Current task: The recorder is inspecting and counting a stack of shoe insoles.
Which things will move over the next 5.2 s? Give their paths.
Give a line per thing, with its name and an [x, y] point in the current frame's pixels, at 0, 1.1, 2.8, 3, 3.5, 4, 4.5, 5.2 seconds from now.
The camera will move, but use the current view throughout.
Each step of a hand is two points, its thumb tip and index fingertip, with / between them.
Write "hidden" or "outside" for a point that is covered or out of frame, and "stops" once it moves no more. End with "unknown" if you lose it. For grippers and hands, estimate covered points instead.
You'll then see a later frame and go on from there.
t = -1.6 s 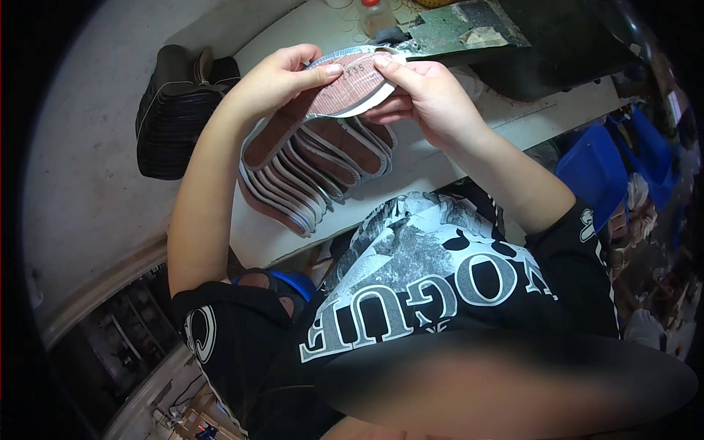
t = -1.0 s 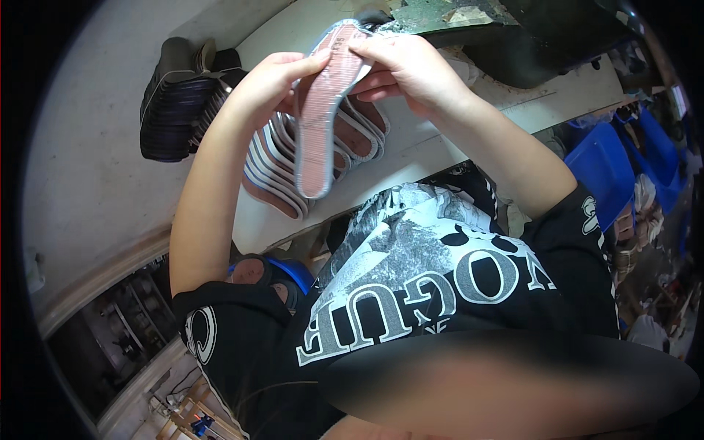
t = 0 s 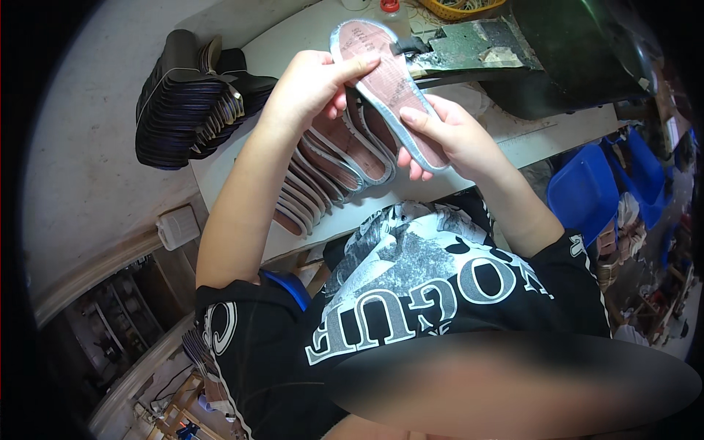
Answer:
pink insole with grey-white edging: [391, 96] [369, 150] [330, 155] [338, 150] [331, 158] [336, 154] [312, 125] [355, 106]
left hand: [377, 58]/[353, 84] [354, 117]/[354, 96] [360, 142]/[350, 119] [371, 146]/[357, 124] [352, 142]/[342, 107] [367, 144]/[357, 118] [313, 104]/[297, 90] [349, 59]/[350, 79]
right hand: [406, 111]/[393, 121] [406, 108]/[404, 116] [393, 121]/[387, 116] [390, 126]/[389, 123] [391, 124]/[395, 122] [400, 131]/[400, 132] [432, 188]/[451, 198] [425, 149]/[411, 171]

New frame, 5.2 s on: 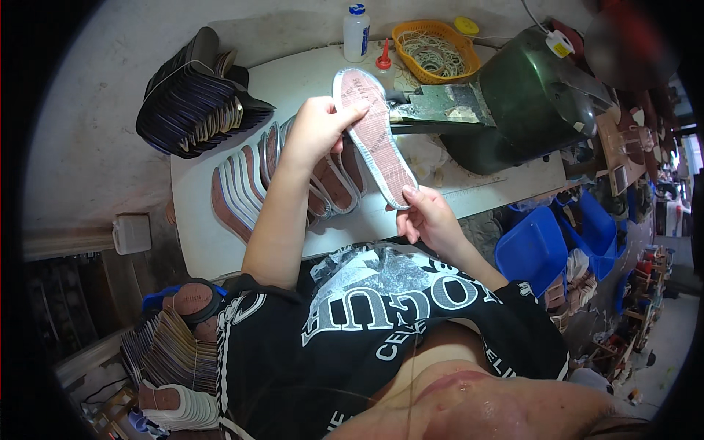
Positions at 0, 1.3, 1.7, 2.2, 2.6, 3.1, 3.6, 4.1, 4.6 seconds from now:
pink insole with grey-white edging: [376, 137] [308, 157] stops
pink insole with grey-white edging: [227, 212] [224, 195] [332, 177] [366, 200] [362, 182] [362, 146] [377, 131] [360, 101] [342, 109]
left hand: [363, 105]/[356, 122] [230, 183]/[191, 180] [322, 152]/[306, 122] [361, 159]/[365, 135] [351, 149]/[349, 133] [341, 99]/[332, 96] [359, 87]/[365, 84] [342, 54]/[332, 63] [358, 106]/[347, 99]
right hand: [408, 189]/[392, 207] [344, 224]/[350, 232] [355, 196]/[355, 186] [382, 181]/[367, 165] [378, 169]/[376, 179] [396, 187]/[374, 199] [407, 177]/[382, 176] [383, 129]/[352, 139] [382, 116]/[349, 134]

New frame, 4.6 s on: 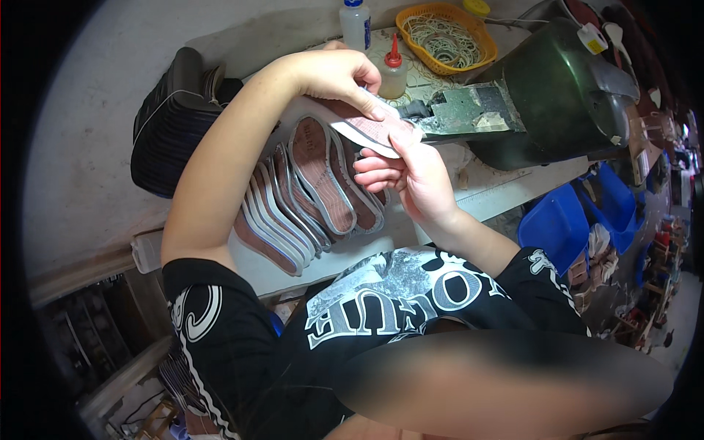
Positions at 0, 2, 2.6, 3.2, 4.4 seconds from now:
pink insole with grey-white edging: [357, 121] [384, 137] [379, 119] [367, 124] [401, 167]
left hand: [375, 117]/[361, 107] [367, 98]/[356, 103] [374, 108]/[353, 107] [371, 112]/[357, 107] [385, 133]/[355, 152]
right hand: [404, 130]/[369, 151] [403, 151]/[389, 154] [387, 150]/[367, 154] [403, 126]/[371, 139] [407, 177]/[386, 186]

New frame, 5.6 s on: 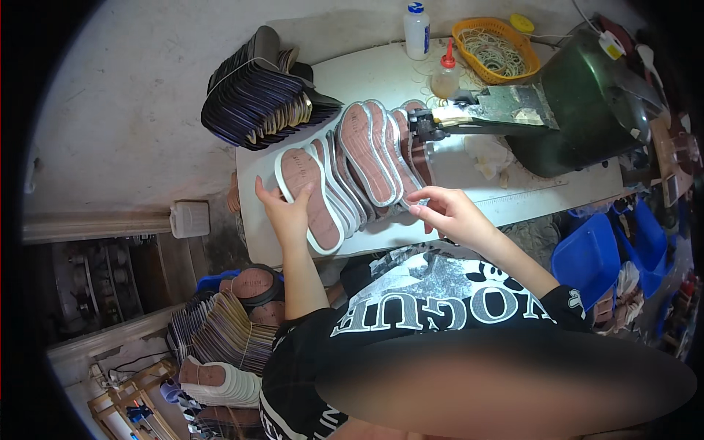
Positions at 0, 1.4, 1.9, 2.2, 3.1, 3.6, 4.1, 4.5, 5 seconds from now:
pink insole with grey-white edging: [310, 201] [426, 164] [448, 138] [443, 119] [412, 104] [415, 100] [399, 115] [388, 129] [430, 162]
left hand: [311, 185]/[269, 177] [404, 122]/[402, 109] [418, 91]/[421, 86] [415, 72]/[418, 77] [429, 107]/[418, 101] [430, 102]/[420, 100] [426, 107]/[408, 111] [425, 110]/[412, 120] [442, 108]/[423, 129]
right hand: [412, 213]/[408, 203] [442, 145]/[441, 161] [466, 183]/[447, 196] [456, 151]/[433, 165] [449, 109]/[421, 120] [447, 113]/[419, 117] [452, 108]/[423, 120] [450, 107]/[427, 118] [452, 115]/[435, 123]

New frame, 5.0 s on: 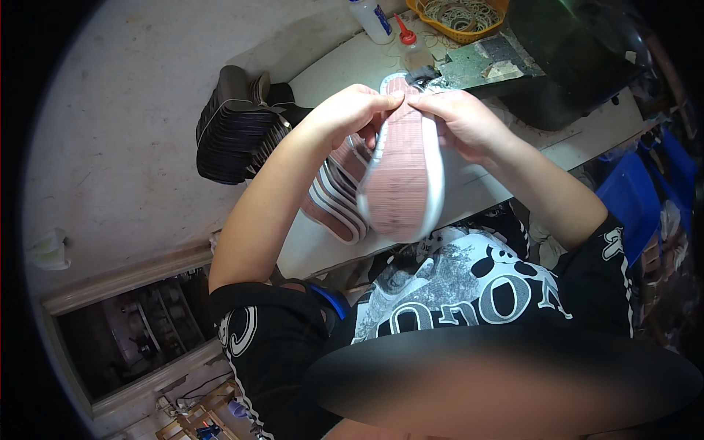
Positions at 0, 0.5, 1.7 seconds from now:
pink insole with grey-white edging: [404, 157] [419, 133] [387, 104]
left hand: [405, 94]/[393, 121] [395, 84]/[373, 115] [381, 97]/[385, 79]
right hand: [415, 99]/[404, 112] [431, 172]/[419, 158] [403, 118]/[391, 126]

